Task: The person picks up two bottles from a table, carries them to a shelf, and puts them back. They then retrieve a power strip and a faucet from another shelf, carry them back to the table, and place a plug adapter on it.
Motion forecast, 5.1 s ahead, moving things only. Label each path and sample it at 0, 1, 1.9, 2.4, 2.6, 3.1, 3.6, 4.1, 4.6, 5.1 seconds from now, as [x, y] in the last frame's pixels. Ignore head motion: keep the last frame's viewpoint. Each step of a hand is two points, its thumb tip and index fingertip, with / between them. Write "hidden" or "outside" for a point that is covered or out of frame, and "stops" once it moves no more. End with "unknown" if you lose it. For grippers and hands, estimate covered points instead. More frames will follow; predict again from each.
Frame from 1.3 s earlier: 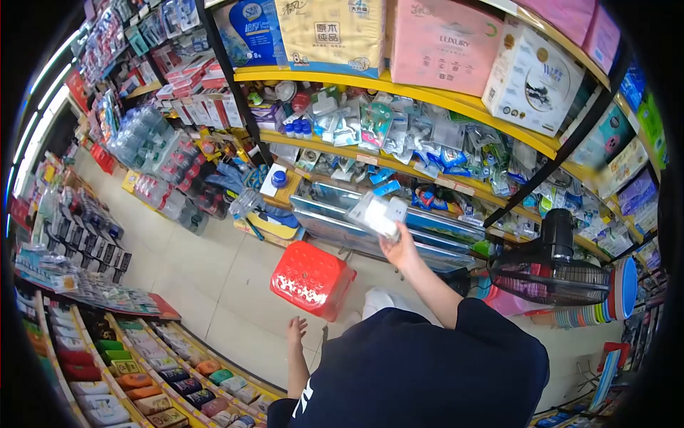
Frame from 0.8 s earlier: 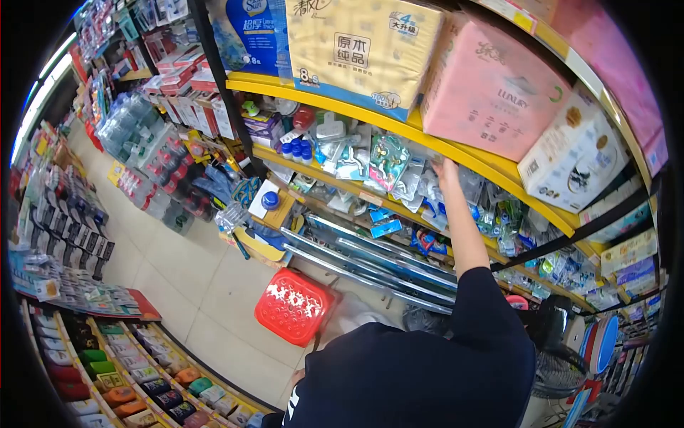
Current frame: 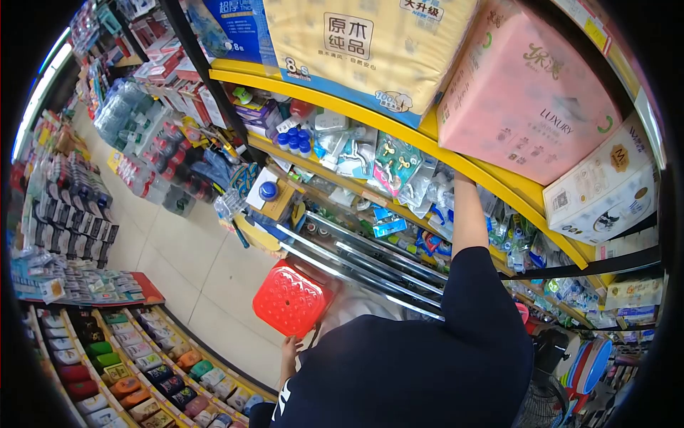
faucet in teal and pink blister pack: [397, 164] [397, 168] [400, 183] [395, 188] [368, 205] [320, 253] [315, 264] [313, 267] [289, 294] [289, 301]
left hand: [294, 335]/[296, 335] [292, 342]/[294, 342] [370, 204]/[366, 198] [378, 187]/[381, 183] [351, 208]/[354, 203] [303, 262]/[304, 254] [298, 273]/[300, 265] [296, 277]/[298, 269] [277, 308]/[278, 301] [277, 315]/[278, 308]
right hand: [464, 136]/[467, 136] [414, 174]/[412, 174] [424, 173]/[420, 166] [439, 155]/[432, 153] [443, 149]/[438, 147] [457, 143]/[455, 139] [445, 141]/[442, 140] [418, 155]/[417, 161] [338, 122]/[354, 117] [344, 113]/[355, 106]

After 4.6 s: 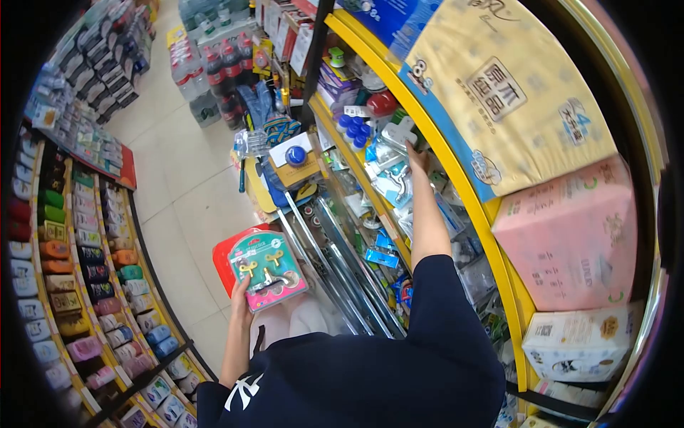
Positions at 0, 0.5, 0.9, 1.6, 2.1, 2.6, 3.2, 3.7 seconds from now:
faucet in teal and pink blister pack: [267, 269] [262, 275] [262, 271] [261, 293] [238, 389] outside outside outside
white power strip in green-backed pack: [398, 135] [406, 137] [418, 154] [335, 327] outside outside outside outside
left hand: [248, 275]/[252, 268] [244, 281]/[247, 273] [244, 279]/[249, 271] [225, 293]/[246, 286] [214, 381]/[238, 380] outside outside outside
right hand: [406, 141]/[420, 147] [420, 139]/[430, 140] [437, 166]/[436, 163] [367, 327]/[354, 300] outside outside outside outside

